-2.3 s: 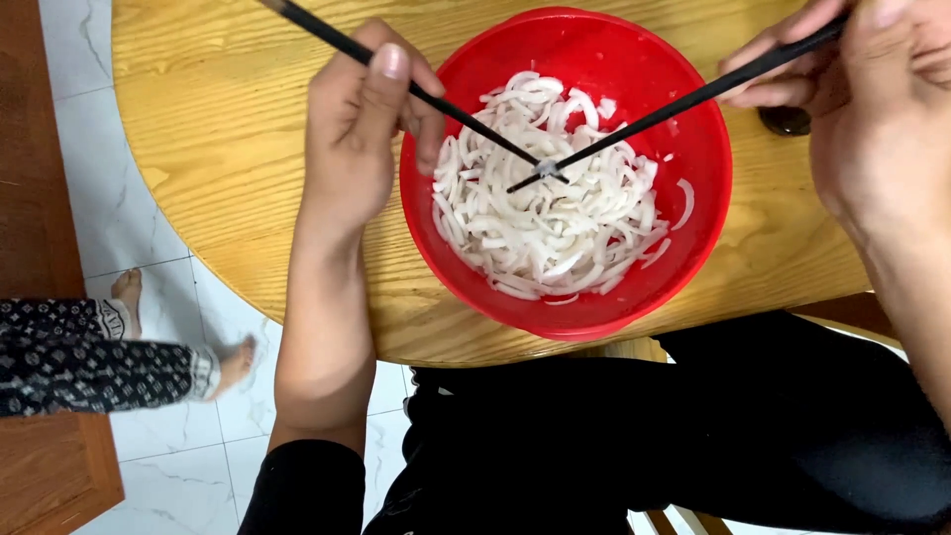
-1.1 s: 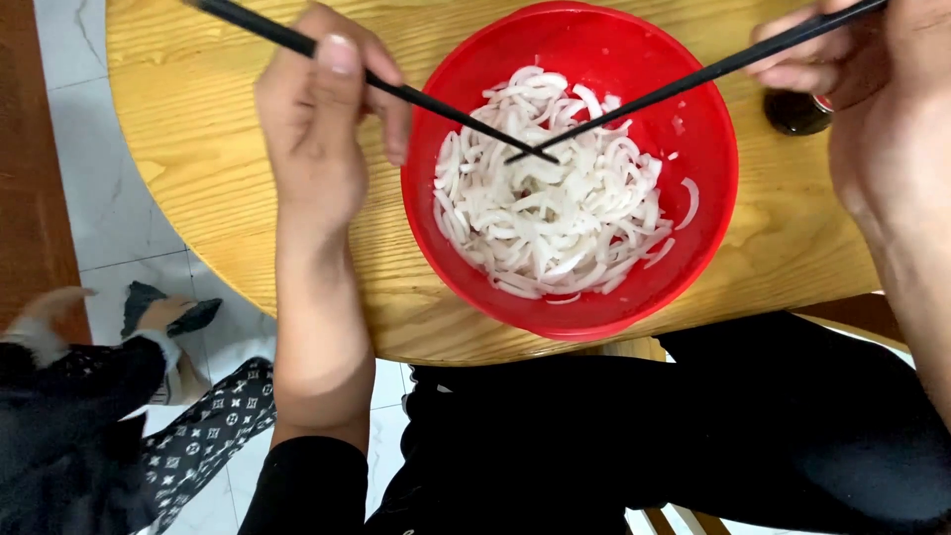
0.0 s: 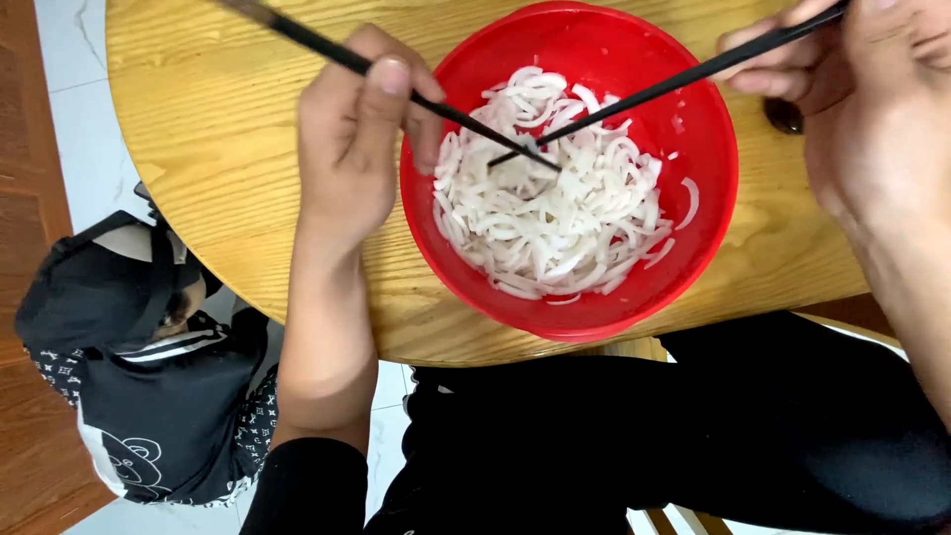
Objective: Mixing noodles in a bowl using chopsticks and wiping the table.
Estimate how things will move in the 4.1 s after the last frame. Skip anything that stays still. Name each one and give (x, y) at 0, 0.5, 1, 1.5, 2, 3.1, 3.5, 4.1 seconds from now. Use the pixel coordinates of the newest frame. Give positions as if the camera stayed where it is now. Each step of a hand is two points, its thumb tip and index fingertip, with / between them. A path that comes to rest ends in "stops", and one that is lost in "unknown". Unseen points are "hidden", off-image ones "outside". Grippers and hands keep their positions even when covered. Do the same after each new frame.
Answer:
black chopstick: (394, 83) (405, 78) (392, 83) (405, 74) (417, 108) (409, 102) (365, 92) (453, 102)
black chopstick: (676, 82) (702, 74) (669, 77) (687, 70) (678, 106) (680, 106) (748, 94) (715, 90)
left hand: (400, 63)/(434, 96) (409, 49)/(427, 92) (381, 46)/(417, 84) (415, 49)/(429, 89) (400, 62)/(422, 107) (395, 59)/(426, 103) (327, 35)/(364, 80) (464, 78)/(472, 120)
right hand: outside/(786, 18) (771, 18)/(718, 53) outside/(778, 21) (757, 22)/(711, 51) (849, 9)/(788, 39) (858, 7)/(782, 39) (915, 37)/(806, 77) (769, 30)/(728, 67)

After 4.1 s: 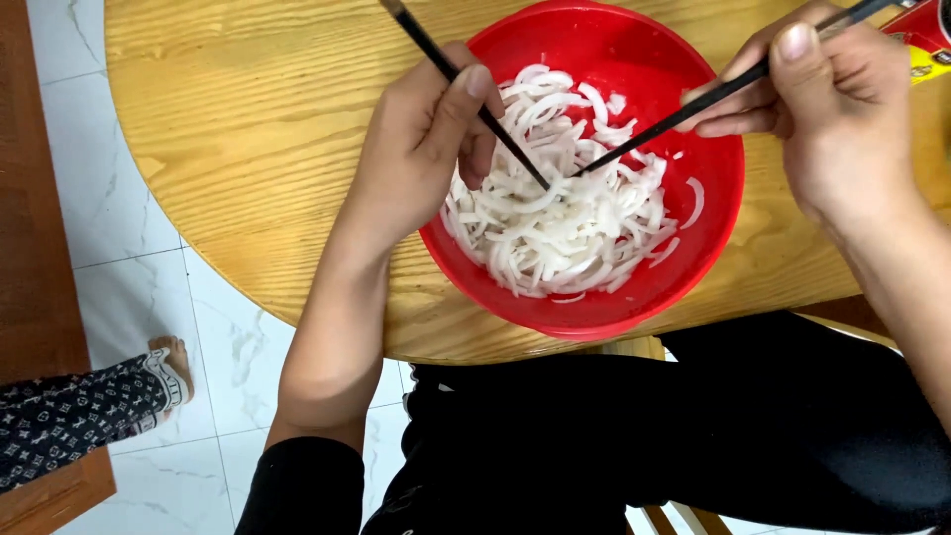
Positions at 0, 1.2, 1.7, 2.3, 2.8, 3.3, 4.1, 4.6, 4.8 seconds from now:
black chopstick: (470, 97) (367, 102) (450, 102) (447, 81) (457, 81) (382, 90) (425, 69) (468, 90) (429, 62)
black chopstick: (728, 89) (754, 117) (696, 113) (635, 351) (598, 282) (783, 155) (778, 145) (741, 185) (762, 295)
left hand: (482, 73)/(487, 115) (345, 33)/(371, 92) (459, 67)/(467, 118) (437, 40)/(449, 76) (460, 47)/(469, 90) (349, 22)/(381, 72) (408, 32)/(431, 67) (471, 57)/(481, 98) (396, 24)/(432, 59)
right hand: (785, 30)/(740, 67) (885, 14)/(811, 62) (778, 52)/(727, 83) (677, 418)/(647, 377) (651, 305)/(606, 300) (811, 150)/(767, 167) (773, 171)/(743, 149) (795, 181)/(728, 183) (794, 275)/(737, 267)

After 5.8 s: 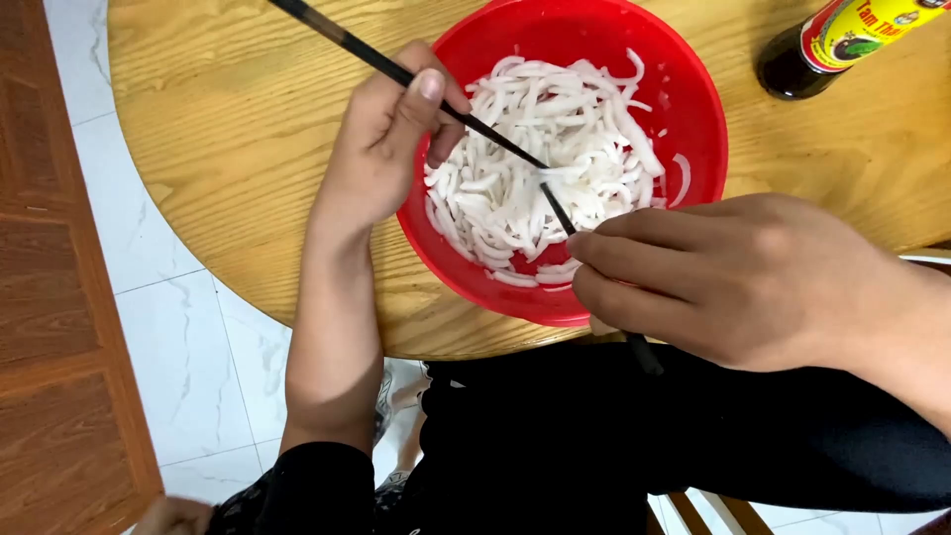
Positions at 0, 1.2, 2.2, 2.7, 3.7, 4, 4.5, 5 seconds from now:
black chopstick: (416, 85) (436, 99) (380, 88) (446, 97) (422, 115) (429, 118) (431, 134) (431, 134)
black chopstick: (596, 270) (695, 80) (745, 114) (722, 130) (680, 139) (656, 169) stops
left hand: (437, 77)/(460, 111) (410, 53)/(436, 97) (337, 31)/(375, 78) (437, 68)/(454, 103) (221, 9)/(277, 48) (198, 10)/(269, 21) (96, 123)/(79, 112) (361, 355)/(387, 285)
right hand: (606, 299)/(596, 279) (772, 4)/(720, 50) (787, 81)/(740, 85) (731, 107)/(688, 101) (825, 115)/(826, 110) (855, 256)/(839, 149) outside/(906, 333) outside

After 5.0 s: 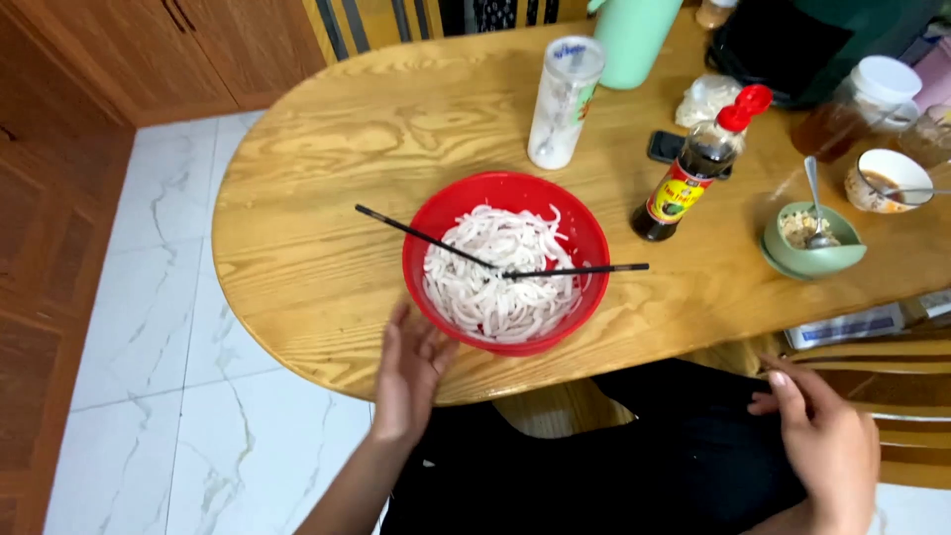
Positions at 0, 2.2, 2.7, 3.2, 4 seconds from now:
left hand: (385, 324)/(402, 299) (378, 327)/(347, 310) (448, 429)/(397, 407) (460, 483)/(457, 450) (373, 267)/(363, 250)

